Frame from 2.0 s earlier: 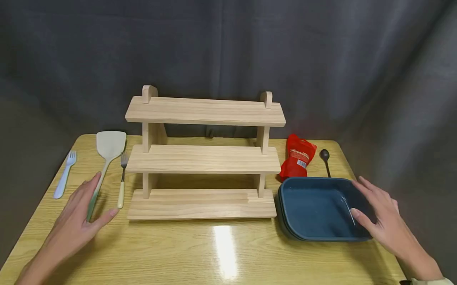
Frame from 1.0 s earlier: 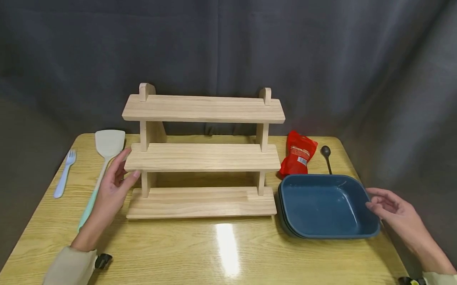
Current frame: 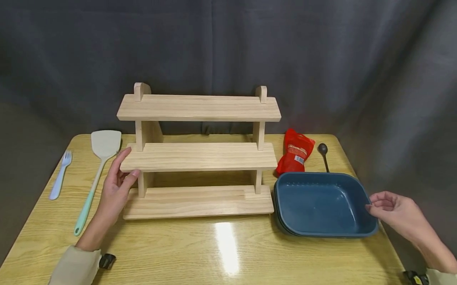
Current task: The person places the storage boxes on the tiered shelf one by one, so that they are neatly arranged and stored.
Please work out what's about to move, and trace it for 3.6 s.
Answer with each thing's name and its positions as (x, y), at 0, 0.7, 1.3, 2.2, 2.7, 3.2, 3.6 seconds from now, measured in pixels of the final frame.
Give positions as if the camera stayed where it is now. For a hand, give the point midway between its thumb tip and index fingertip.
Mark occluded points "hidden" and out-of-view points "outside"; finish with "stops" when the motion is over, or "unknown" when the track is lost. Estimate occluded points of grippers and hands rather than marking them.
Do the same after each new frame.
dark blue plastic storage box: (325, 205) (329, 206) (337, 187) (327, 143) (276, 118) (237, 101) (215, 95)
right hand: (359, 202) (361, 192) (374, 184) (379, 149) (330, 120) (288, 101) (265, 91)

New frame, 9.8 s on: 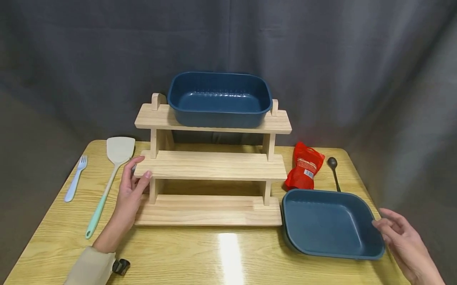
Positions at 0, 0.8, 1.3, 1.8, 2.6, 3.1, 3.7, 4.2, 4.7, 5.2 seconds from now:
dark blue plastic storage box: (332, 224) (331, 224) (332, 224) (335, 224) (346, 216) (333, 201) (288, 186) (254, 176) (233, 169) (222, 163)
right hand: (371, 211) (363, 222) (368, 220) (368, 212) (384, 207) (376, 196) (335, 181) (303, 169) (282, 162) (269, 158)

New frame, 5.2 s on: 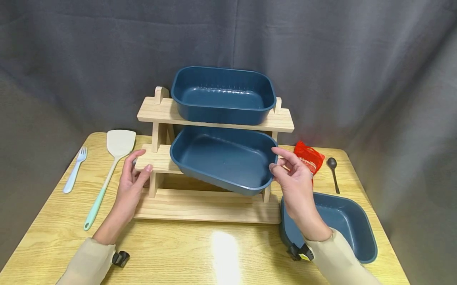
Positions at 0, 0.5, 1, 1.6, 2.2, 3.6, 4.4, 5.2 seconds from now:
dark blue plastic storage box: (224, 159) (222, 158) (221, 158) (221, 157) (219, 152) (217, 148) stops
right hand: (271, 156) (268, 156) (268, 165) (264, 169) (264, 157) (261, 148) (261, 148) (271, 146)

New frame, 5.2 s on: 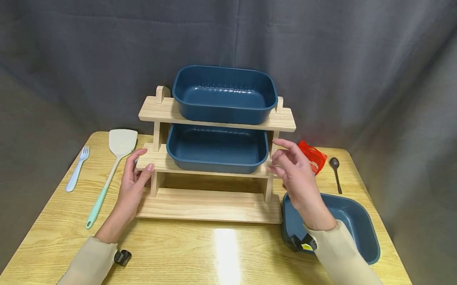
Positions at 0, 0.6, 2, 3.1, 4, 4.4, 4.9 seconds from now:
dark blue plastic storage box: (341, 221) (341, 221) (341, 221) (332, 227) (336, 226) (341, 225) (312, 226)
right hand: (272, 146) (290, 152) (359, 192) (362, 217) (363, 222) (371, 220) (346, 217)

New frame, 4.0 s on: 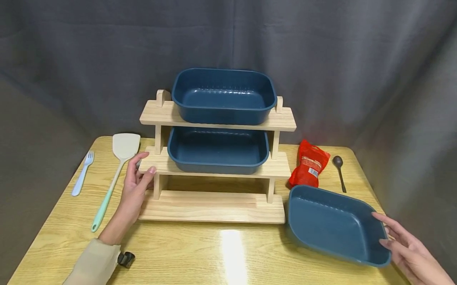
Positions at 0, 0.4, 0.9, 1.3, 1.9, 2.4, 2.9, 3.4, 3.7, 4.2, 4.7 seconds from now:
dark blue plastic storage box: (338, 226) (343, 225) (312, 227) (288, 227) (251, 219) (225, 212) (216, 207) (213, 203) stops
right hand: (368, 221) (376, 219) (350, 216) (327, 214) (296, 210) (272, 205) (259, 201) (257, 198) (258, 202) (256, 215) (258, 206)

